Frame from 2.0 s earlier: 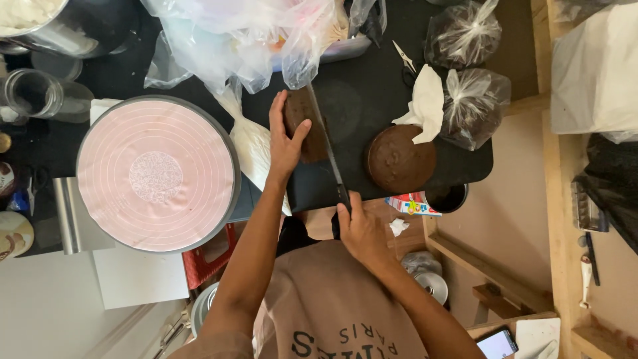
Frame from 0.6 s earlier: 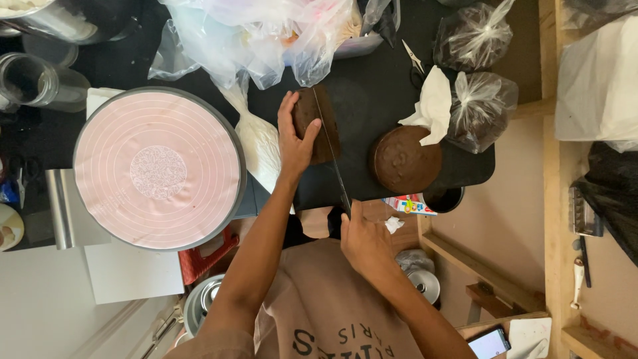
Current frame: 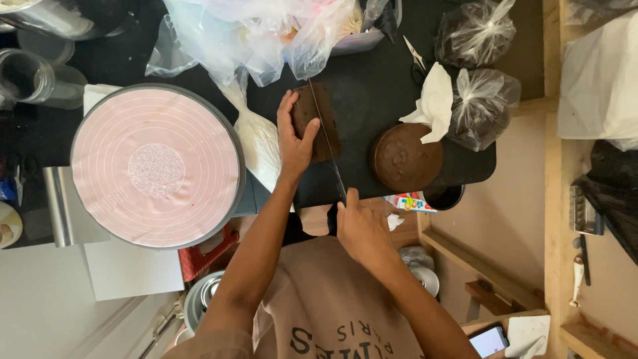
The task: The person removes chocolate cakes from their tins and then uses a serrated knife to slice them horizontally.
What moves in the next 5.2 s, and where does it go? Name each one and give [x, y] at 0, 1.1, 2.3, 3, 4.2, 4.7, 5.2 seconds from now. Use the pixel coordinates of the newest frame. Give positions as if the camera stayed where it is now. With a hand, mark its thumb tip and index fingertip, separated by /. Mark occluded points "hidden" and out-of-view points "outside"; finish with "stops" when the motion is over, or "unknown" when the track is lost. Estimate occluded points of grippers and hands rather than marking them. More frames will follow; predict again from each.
left hand: [317, 120]/[295, 94] [312, 116]/[293, 91] [325, 113]/[318, 99] [324, 108]/[317, 96] [329, 119]/[313, 95] stops
right hand: [339, 206]/[350, 199] [334, 199]/[346, 194] [326, 181]/[337, 176] [327, 188]/[338, 179] [327, 198]/[338, 189] [328, 194]/[338, 186] [326, 183]/[335, 178]

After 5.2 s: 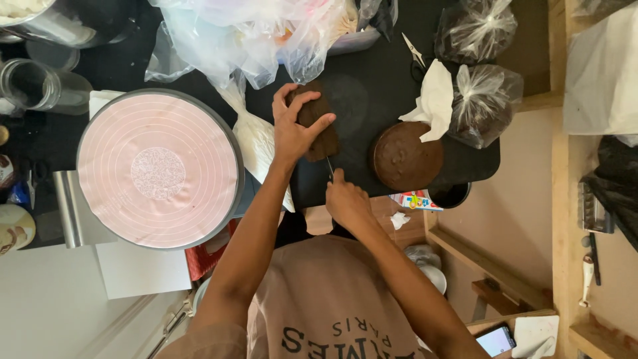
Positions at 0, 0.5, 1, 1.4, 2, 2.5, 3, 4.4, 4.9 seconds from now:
serrated knife with black handle: [329, 164] [328, 164] [327, 164] [333, 183] [339, 203] [352, 223] [356, 225] [495, 212] [476, 206]
chocolate cake with cracked domed top: [315, 122] [315, 122] [312, 124] [312, 127] [316, 130] [315, 132] [312, 129] [349, 118] [349, 118]
dark cut chocolate cake layer: hidden hidden hidden hidden hidden [333, 131] [362, 106] stops
white paper tissue: [434, 101] [434, 101] [434, 101] [434, 101] [434, 101] [434, 101] [434, 101] [406, 84] [432, 39]
left hand: [332, 120]/[316, 97] [332, 118]/[315, 95] [330, 117]/[314, 94] [329, 113]/[312, 93] [328, 108]/[310, 89] [327, 102]/[308, 87] [323, 97]/[310, 82] [392, 68]/[386, 56] [447, 168]/[441, 115]
right hand: [330, 185]/[339, 180] [327, 183]/[337, 178] [327, 184]/[337, 178] [336, 210]/[344, 202] [346, 236]/[354, 227] [375, 267]/[378, 252] [379, 273]/[380, 256] [480, 256]/[475, 242] [466, 249]/[461, 236]

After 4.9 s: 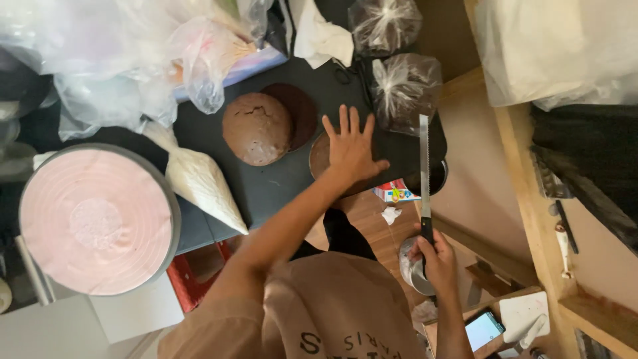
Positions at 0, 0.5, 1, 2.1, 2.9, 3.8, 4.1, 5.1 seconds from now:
serrated knife with black handle: [426, 194] [412, 155] [374, 99] [373, 94] [364, 189] [361, 190] [360, 188] [359, 185]
chocolate cake with smooth top: [339, 162] [347, 158] [343, 154] [358, 146] [345, 157] stops
left hand: [385, 161]/[369, 109] [360, 167]/[334, 134] [328, 162]/[306, 158] [356, 162]/[324, 129] [348, 170]/[330, 137] [346, 168]/[332, 139] stops
right hand: [420, 239]/[416, 226] [396, 196]/[403, 182] [370, 158]/[371, 150] [378, 162]/[387, 127] [368, 232]/[376, 225] [367, 231]/[377, 225] [366, 228]/[375, 221] [363, 222]/[373, 210]

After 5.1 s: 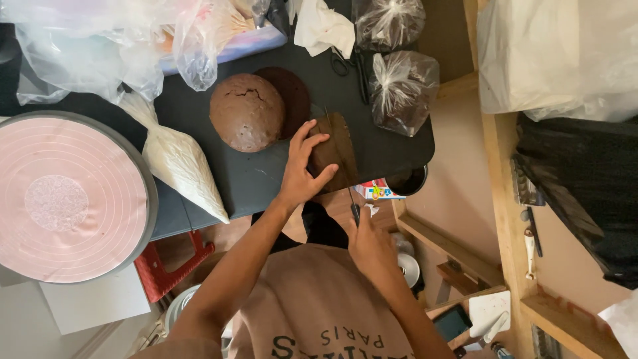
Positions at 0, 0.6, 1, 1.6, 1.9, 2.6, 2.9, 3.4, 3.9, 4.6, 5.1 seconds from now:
serrated knife with black handle: [348, 184] [343, 183] [344, 194] [344, 196] [345, 198] [344, 195] [342, 192] [343, 198] [343, 204] [338, 190] [344, 210]
left hand: [335, 168]/[326, 138] [348, 158]/[339, 133] [345, 157]/[336, 134] [345, 155]/[335, 133] [345, 155]/[336, 133] [344, 153]/[335, 131] [345, 151]/[336, 130] [343, 150]/[334, 129] [344, 149]/[335, 127] [342, 148]/[334, 127] [340, 141]/[329, 122]
right hand: [351, 222]/[361, 210] [344, 213]/[355, 199] [347, 227]/[357, 217] [347, 230]/[359, 222] [348, 229]/[358, 217] [346, 228]/[358, 218] [342, 217]/[352, 210] [344, 225]/[353, 212] [342, 228]/[353, 218] [335, 204]/[345, 196] [345, 231]/[353, 224]

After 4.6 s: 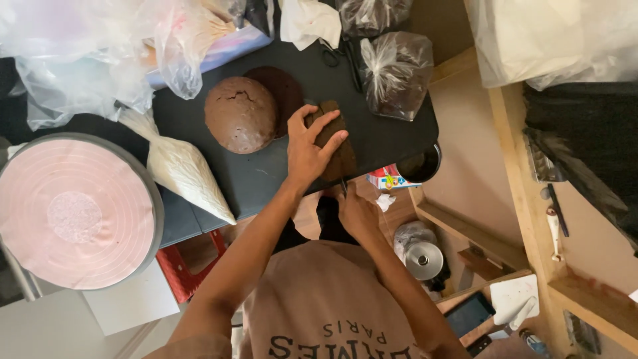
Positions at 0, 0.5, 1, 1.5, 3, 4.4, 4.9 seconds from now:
serrated knife with black handle: [343, 179] [350, 199] [402, 235] [360, 123] [337, 94] stops
chocolate cake with smooth top: [332, 142] [332, 143] [333, 140] [334, 147] [305, 158] [324, 164] [324, 164]
left hand: [345, 136]/[335, 114] [342, 129]/[331, 110] [341, 125]/[328, 108] [346, 131]/[334, 111] [301, 166]/[279, 138] [263, 151]/[221, 141] [285, 144]/[275, 121]
right hand: [341, 194]/[351, 186] [352, 221]/[361, 214] [412, 264]/[418, 254] [378, 165]/[386, 148] [364, 132]/[385, 113] [351, 149]/[376, 122] [308, 109]/[317, 80]

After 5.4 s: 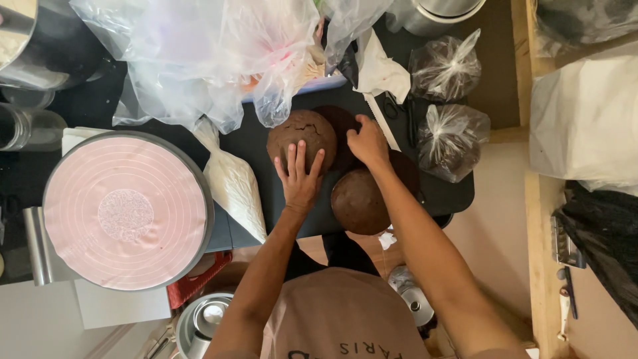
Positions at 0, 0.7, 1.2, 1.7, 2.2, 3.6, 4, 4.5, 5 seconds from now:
chocolate cake with cracked domed top: [301, 144] [302, 140] [293, 135] [283, 137] stops
chocolate cake with smooth top: [362, 201] [362, 201] [362, 201] [362, 201] [360, 202] [328, 192] stops
dark cut chocolate cake layer: [339, 133] [342, 131] [335, 117] [323, 118] stops
white paper tissue: [382, 71] [382, 71] [382, 71] [382, 71] [382, 71] [382, 71] [382, 71] [354, 58] [312, 232]
chocolate cake in knotted clear bag: [452, 141] [452, 141] [452, 141] [452, 141] [452, 141] [444, 129] [450, 129] stops
left hand: [320, 166]/[322, 149] [323, 168]/[318, 149] [327, 159]/[315, 139] [343, 216]/[315, 178] [359, 233]/[335, 192] [313, 226]/[297, 203] [285, 234]/[266, 217] [262, 259]/[242, 243] [313, 242]/[295, 216]
right hand: [351, 130]/[359, 115] [344, 117]/[351, 111] [347, 104]/[354, 94] [393, 169]/[394, 161] [380, 188]/[389, 179] [415, 145]/[478, 120] [434, 144]/[487, 120] [373, 63]/[375, 41] [335, 216]/[332, 210]

